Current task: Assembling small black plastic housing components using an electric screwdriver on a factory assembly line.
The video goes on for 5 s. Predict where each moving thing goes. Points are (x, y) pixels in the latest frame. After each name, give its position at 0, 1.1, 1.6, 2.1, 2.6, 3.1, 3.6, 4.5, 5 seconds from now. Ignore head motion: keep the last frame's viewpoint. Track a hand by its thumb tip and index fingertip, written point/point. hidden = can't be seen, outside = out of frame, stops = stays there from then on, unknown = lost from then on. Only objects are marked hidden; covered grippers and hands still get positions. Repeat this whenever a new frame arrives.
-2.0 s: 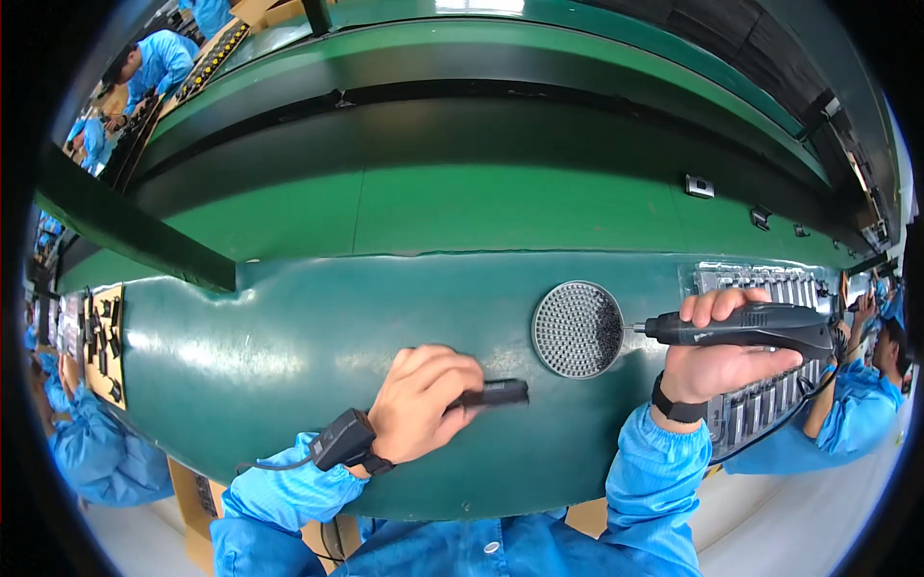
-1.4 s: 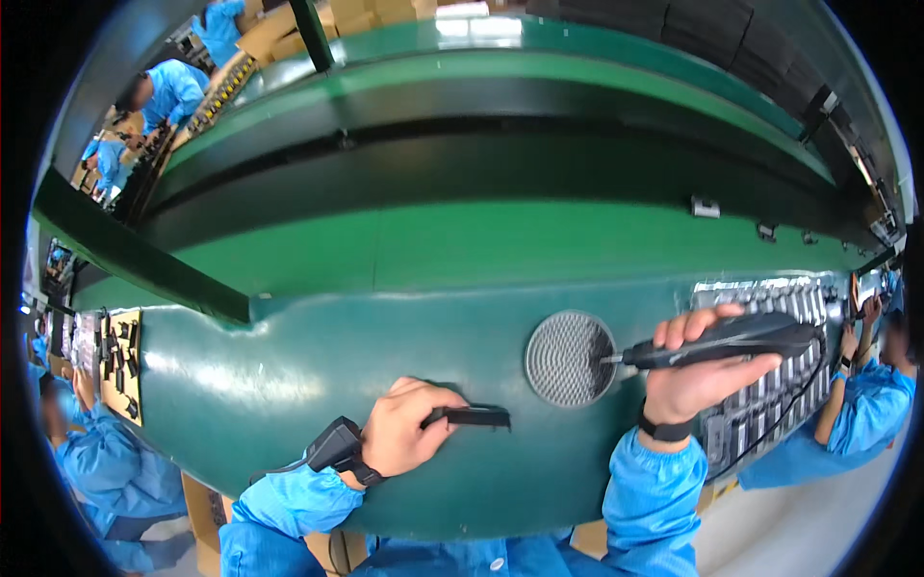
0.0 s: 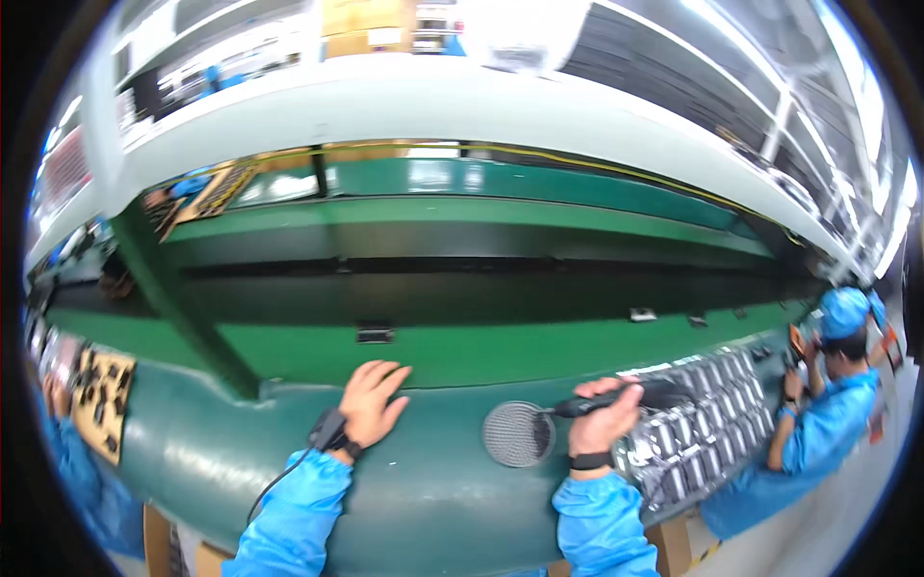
dark electric screwdriver: (618, 398) (614, 401) (644, 399) (628, 385) (561, 375) (562, 372) (570, 376) (563, 389) (572, 394)
round gray screw tray: (518, 434) (518, 434) (518, 434) (529, 432) hidden hidden hidden (463, 433) (458, 451)
left hand: (403, 401)/(405, 369) (529, 430)/(533, 423) (524, 426)/(538, 420) (518, 462)/(545, 428) (453, 455)/(474, 417) (499, 466)/(515, 424) (493, 472)/(499, 439) (502, 489)/(492, 439) (484, 483)/(465, 413)
right hand: (641, 384)/(620, 378) (649, 392)/(620, 381) (664, 402)/(649, 378) (621, 368)/(620, 360) (554, 361)/(556, 348) (561, 356)/(557, 349) (567, 359)/(576, 351) (555, 367)/(567, 354) (557, 374)/(572, 357)

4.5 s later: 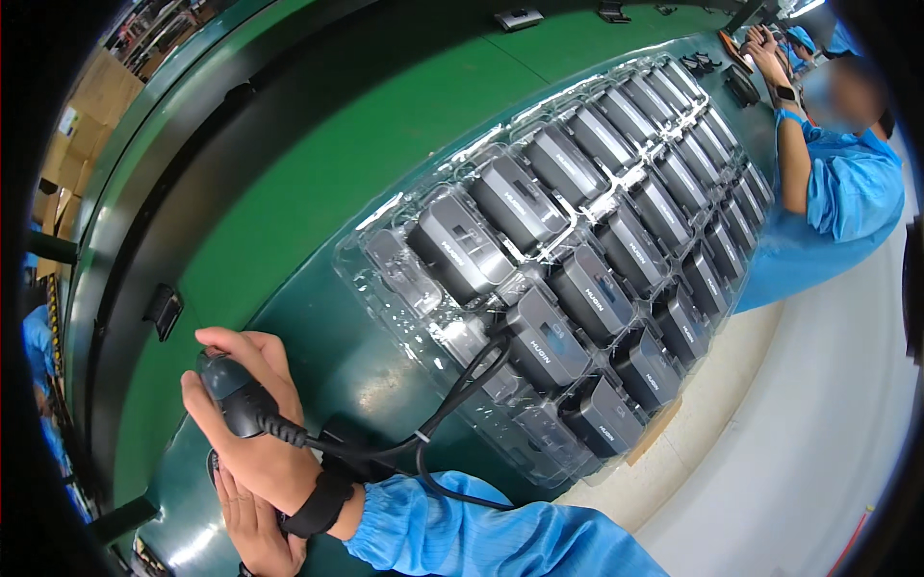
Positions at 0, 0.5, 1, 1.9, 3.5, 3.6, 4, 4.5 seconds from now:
dark electric screwdriver: (235, 392) (254, 390) (261, 403) (273, 416) (244, 416) (250, 424) (247, 416) (310, 386)
round gray screw tray: (231, 476) (254, 482) (260, 486) (274, 494) (262, 496) (262, 498) (271, 502) (271, 502)
left hand: (310, 522)/(255, 471) (302, 507)/(217, 450) (304, 516)/(215, 450) (322, 520)/(237, 469) (307, 524)/(225, 466) (297, 529)/(215, 472) (291, 562)/(222, 508) (437, 249)/(423, 210)
right hand: (192, 380)/(205, 332) (210, 378)/(215, 330) (212, 387)/(210, 343) (222, 385)/(204, 339) (209, 396)/(205, 347) (207, 392)/(208, 344) (210, 400)/(216, 353) (251, 403)/(250, 381)

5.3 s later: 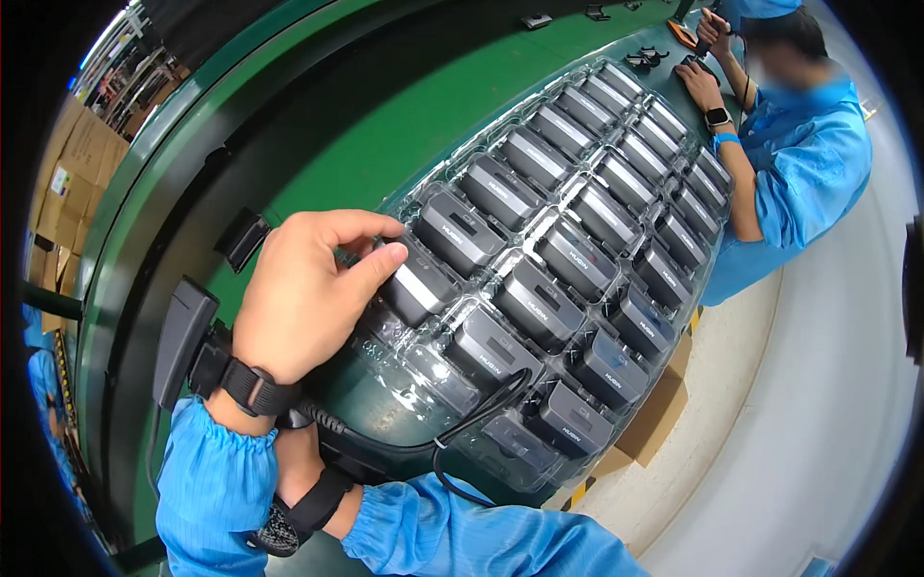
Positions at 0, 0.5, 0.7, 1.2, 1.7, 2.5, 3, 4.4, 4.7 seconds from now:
dark electric screwdriver: (292, 414) (311, 418) (318, 419) (320, 418) (311, 413) (337, 406) (227, 558) outside outside
small black plastic housing: (413, 281) (427, 294) (432, 294) (438, 291) (427, 289) (233, 428) (225, 558) outside outside
left hand: (385, 258)/(380, 229) (388, 274)/(401, 243) (392, 292)/(413, 243) (395, 291)/(415, 234) (386, 282)/(410, 230) (188, 438)/(187, 368) (211, 567)/(187, 533) outside outside
right hand: (253, 413)/(246, 393) (262, 408)/(260, 387) (276, 398)/(262, 388) (272, 402)/(260, 388) (267, 398)/(256, 387) (245, 372)/(252, 351) outside/(226, 562) unknown

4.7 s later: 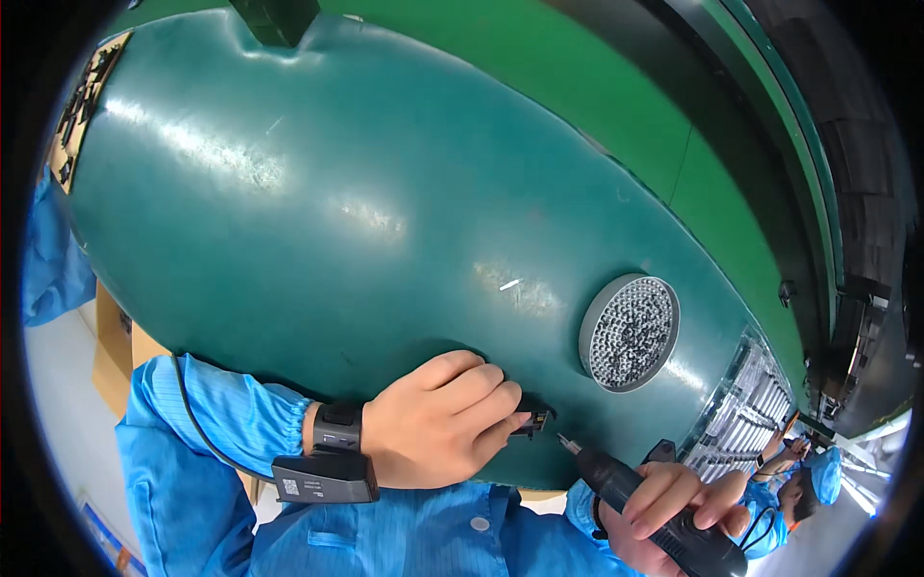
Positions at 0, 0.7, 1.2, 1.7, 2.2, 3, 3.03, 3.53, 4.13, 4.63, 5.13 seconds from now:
dark electric screwdriver: (657, 516) (663, 528) (702, 523) (722, 464) (645, 511) (596, 493) (597, 496) (608, 492) (591, 494) (597, 493) (594, 478)
small black plastic housing: (517, 415) hidden hidden (530, 426) (519, 419) (526, 419) (527, 420) (534, 424) stops
left hand: (501, 430)/(512, 412) (531, 479)/(548, 459) (558, 454)/(560, 440) (616, 354)/(657, 322) (501, 438)/(525, 416) (513, 437)/(514, 408) (514, 437)/(512, 409) (517, 433)/(517, 408) (517, 436)/(506, 409) stops
right hand: (734, 560)/(747, 520) (713, 560)/(743, 537) (736, 549)/(740, 506) (766, 502)/(790, 428) (687, 575)/(708, 553) (606, 570)/(659, 572) (605, 567)/(661, 570) (608, 550)/(684, 559) (604, 573)/(621, 575) outside/(642, 569) outside/(623, 556)

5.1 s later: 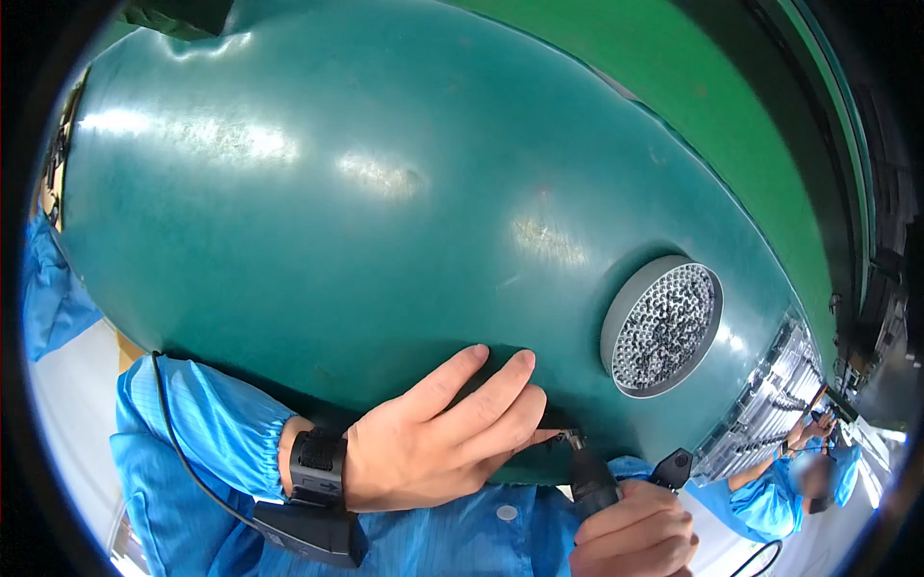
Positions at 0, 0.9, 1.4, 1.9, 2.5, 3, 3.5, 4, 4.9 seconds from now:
dark electric screwdriver: (603, 508) (692, 555) (619, 569) (591, 551) (592, 553) (612, 546) (583, 558) (562, 547) (780, 412)
small black plastic housing: (552, 431) (539, 421) (548, 423) (548, 415) (555, 421) (560, 422) (556, 421) (556, 415) (525, 437)
left hand: (527, 442)/(512, 413) (486, 429)/(548, 394) (497, 438)/(541, 416) (520, 418)/(516, 411) (524, 425)/(524, 412) (525, 425)/(527, 410) (526, 423)/(525, 410) (526, 424)/(523, 410) (483, 429)/(510, 426)
right hand: outside outside/(779, 575) outside outside outside outside outside outside (811, 401)/(808, 401)

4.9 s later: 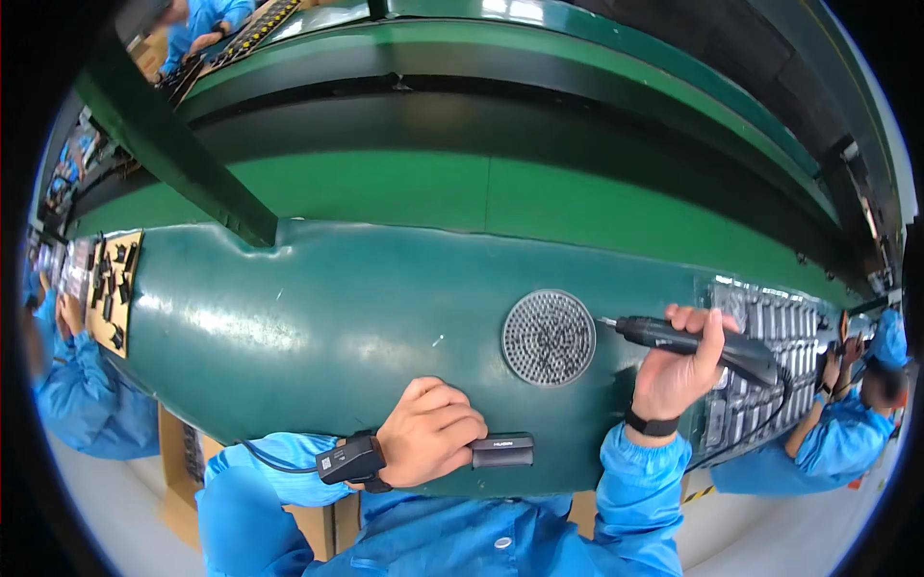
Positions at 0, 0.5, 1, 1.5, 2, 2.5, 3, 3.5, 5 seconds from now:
dark electric screwdriver: (696, 343) (691, 341) (691, 352) (695, 386) (670, 407) (675, 382) (675, 378) (683, 368) (646, 252)
small black plastic housing: (500, 450) (493, 450) (433, 421) (408, 230) (675, 278) (707, 289) (698, 304) stops
left hand: (468, 452)/(478, 437) (456, 443)/(470, 435) (432, 418)/(438, 403) (446, 243)/(443, 224) (707, 275)/(726, 274) (747, 279)/(747, 287) (732, 310)/(745, 326) (726, 309)/(741, 324) (447, 416)/(436, 374)
right hand: (717, 316)/(718, 319) (713, 311)/(713, 308) (694, 318)/(697, 321) (676, 349)/(691, 347) (661, 365)/(670, 363) (678, 351)/(685, 347) (684, 349)/(687, 344) (693, 343)/(695, 340) (656, 220)/(653, 211)

